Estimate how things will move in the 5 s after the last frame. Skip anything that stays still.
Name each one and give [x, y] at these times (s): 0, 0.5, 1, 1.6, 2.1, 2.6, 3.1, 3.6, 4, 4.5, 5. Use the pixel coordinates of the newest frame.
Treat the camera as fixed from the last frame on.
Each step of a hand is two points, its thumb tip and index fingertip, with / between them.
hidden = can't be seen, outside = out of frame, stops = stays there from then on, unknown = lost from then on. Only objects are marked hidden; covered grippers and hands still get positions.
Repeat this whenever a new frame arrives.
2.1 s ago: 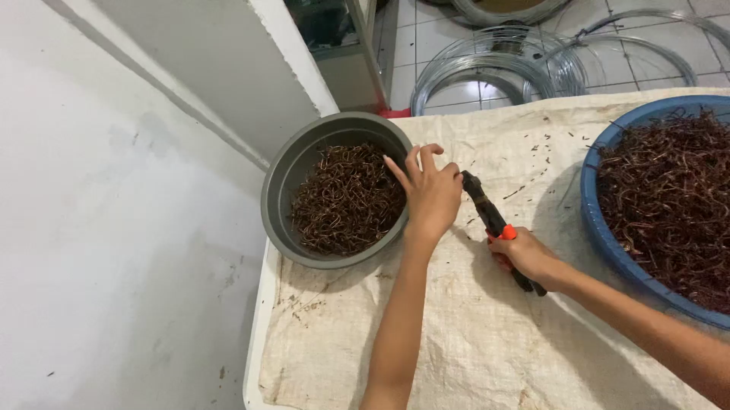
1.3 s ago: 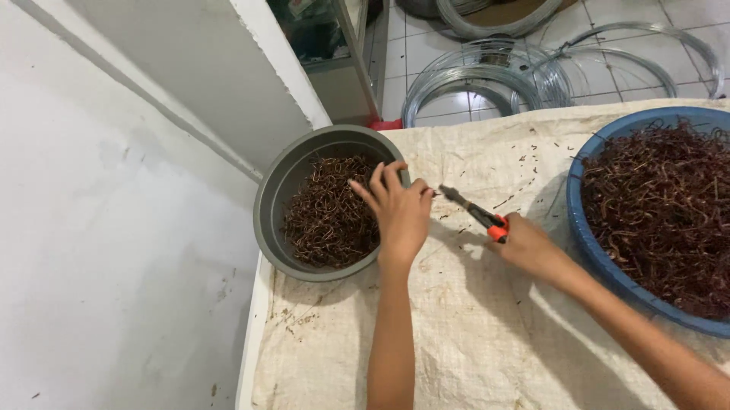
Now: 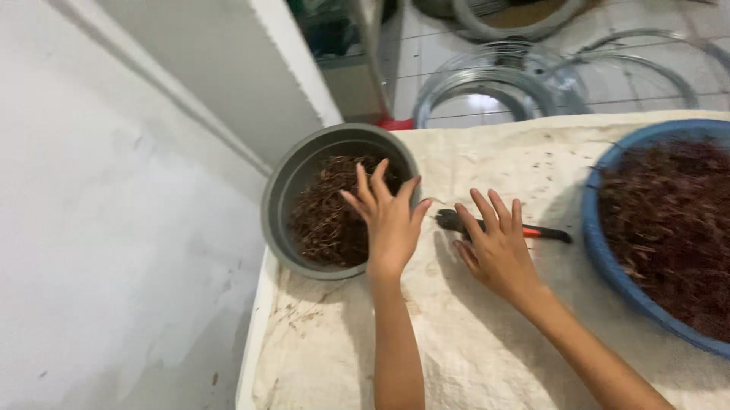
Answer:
left hand: [432, 202]/[419, 182] [354, 216]/[340, 202] [353, 218]/[342, 213] [358, 201]/[349, 198] [344, 205]/[339, 202] [340, 223]/[331, 218] [343, 224]/[329, 219] [324, 217]/[320, 220] [319, 211]/[319, 210] [331, 207]/[329, 209] [344, 210]/[331, 207]
right hand: [459, 245]/[458, 207] [380, 216]/[383, 202] [371, 192]/[373, 188] [372, 197]/[374, 188] [371, 204]/[372, 196] [364, 211]/[359, 201] [359, 223]/[346, 221] [360, 216]/[357, 212] [352, 207]/[346, 191] [357, 200]/[353, 197] [358, 198]/[354, 193]

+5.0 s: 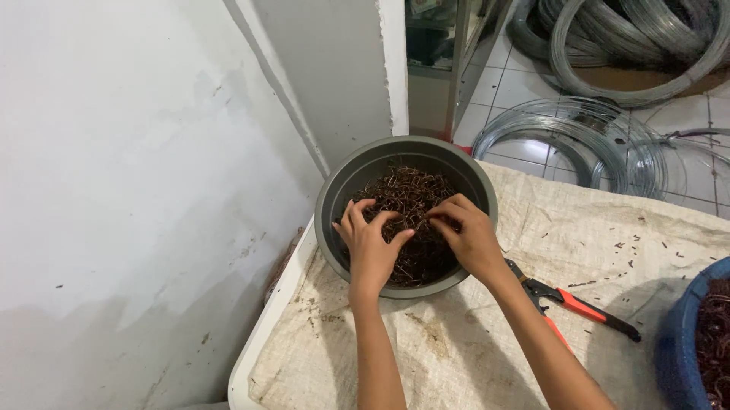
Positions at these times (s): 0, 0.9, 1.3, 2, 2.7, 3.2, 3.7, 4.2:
small tangled copper wire clump: hidden hidden hidden hidden hidden hidden [435, 220] [513, 248]
left hand: [413, 229]/[399, 219] [398, 231]/[388, 225] [385, 228]/[374, 222] [387, 244]/[384, 241] [396, 236]/[393, 237] [397, 241]/[387, 231] [434, 228]/[427, 217] [518, 260]/[511, 245]
right hand: [430, 220]/[428, 214] [425, 239]/[424, 230] [425, 247]/[422, 230] [423, 235]/[421, 223] [421, 238]/[413, 227] [418, 248]/[415, 237] [435, 225]/[429, 221] [516, 256]/[505, 249]

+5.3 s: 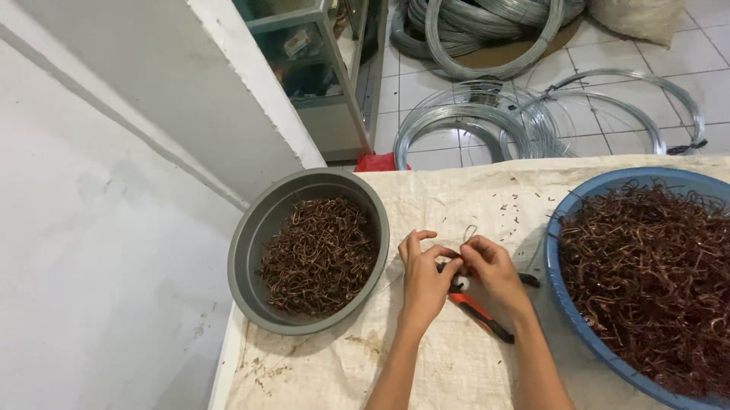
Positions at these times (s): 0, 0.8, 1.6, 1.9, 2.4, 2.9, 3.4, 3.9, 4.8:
small tangled copper wire clump: [467, 241] [462, 243] [470, 243] [460, 246] [460, 245] [440, 254] [449, 248] [457, 249] [455, 253]
left hand: [462, 263]/[455, 261] [460, 264]/[454, 265] [473, 264]/[466, 264] [460, 263]/[456, 263] [449, 263]/[443, 261] [434, 255]/[426, 254] [448, 259]/[436, 252] [455, 274]/[453, 264] [463, 272]/[450, 264]
right hand: [460, 247]/[459, 256] [452, 246]/[463, 260] [459, 243]/[467, 255] [457, 247]/[459, 251] [471, 238]/[476, 214] [451, 254]/[447, 242] [444, 254]/[444, 258] [448, 258]/[450, 255] [458, 247]/[457, 265]

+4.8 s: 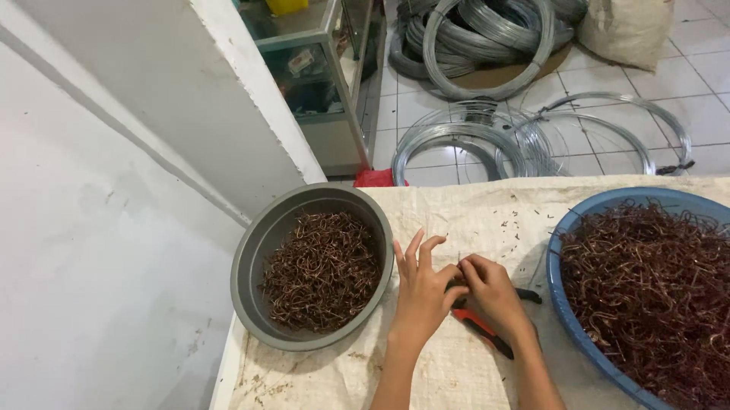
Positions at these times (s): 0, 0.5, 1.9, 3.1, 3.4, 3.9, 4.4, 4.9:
black and orange wire cutters: [471, 307] [471, 307] [477, 294] [477, 295] [479, 291] [464, 266] [466, 269] [459, 271]
small tangled copper wire clump: [460, 268] [457, 270] [443, 266] [429, 252] [429, 253] [419, 234] stops
left hand: [468, 287]/[456, 279] [459, 282]/[459, 289] [450, 273]/[444, 277] [433, 258]/[431, 263] [433, 256]/[431, 261] [418, 232]/[419, 238] stops
right hand: [462, 262]/[462, 280] [458, 264]/[458, 283] [487, 293]/[493, 289] [488, 329]/[490, 317] [489, 327]/[482, 307] [472, 302]/[463, 281] [474, 302]/[470, 285] [467, 301]/[464, 291]

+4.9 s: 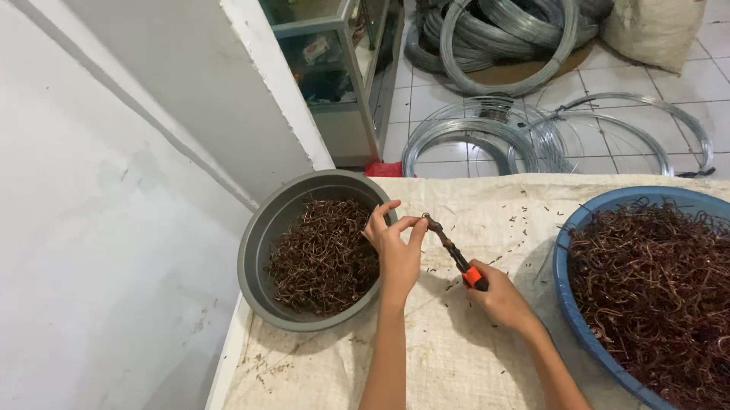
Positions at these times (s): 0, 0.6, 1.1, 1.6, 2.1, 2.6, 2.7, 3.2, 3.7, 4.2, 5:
black and orange wire cutters: [463, 264] [469, 263] [478, 266] [480, 262] [479, 262] [480, 260] [479, 261] [472, 263] [467, 264] [472, 269] [470, 262]
right hand: [469, 295]/[467, 285] [474, 299]/[469, 286] [481, 299]/[468, 280] [497, 298]/[486, 294] [476, 287]/[484, 296] [478, 282]/[487, 290] [475, 283]/[480, 287] [476, 290]/[477, 288] [474, 301]/[473, 294] [473, 297]/[475, 297] [468, 283]/[476, 293]

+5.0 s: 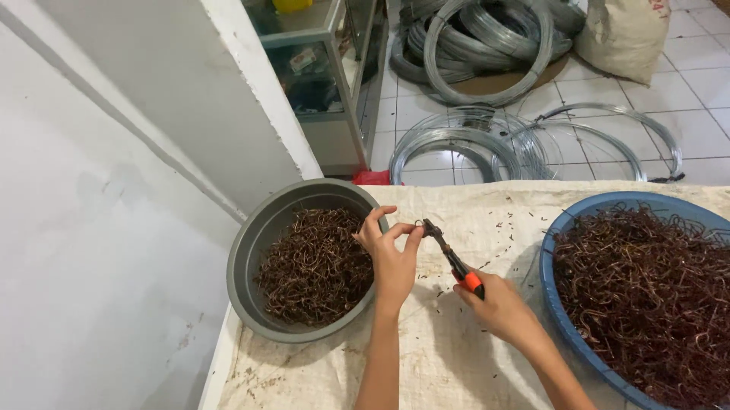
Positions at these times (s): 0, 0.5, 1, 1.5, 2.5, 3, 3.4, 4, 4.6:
right hand: [458, 289]/[466, 298] [454, 289]/[466, 297] [455, 293]/[453, 283] [454, 294]/[452, 287] [455, 292]/[461, 296] [453, 295]/[455, 295] [458, 291]/[458, 287] [458, 295]/[461, 296] [452, 294]/[452, 287]

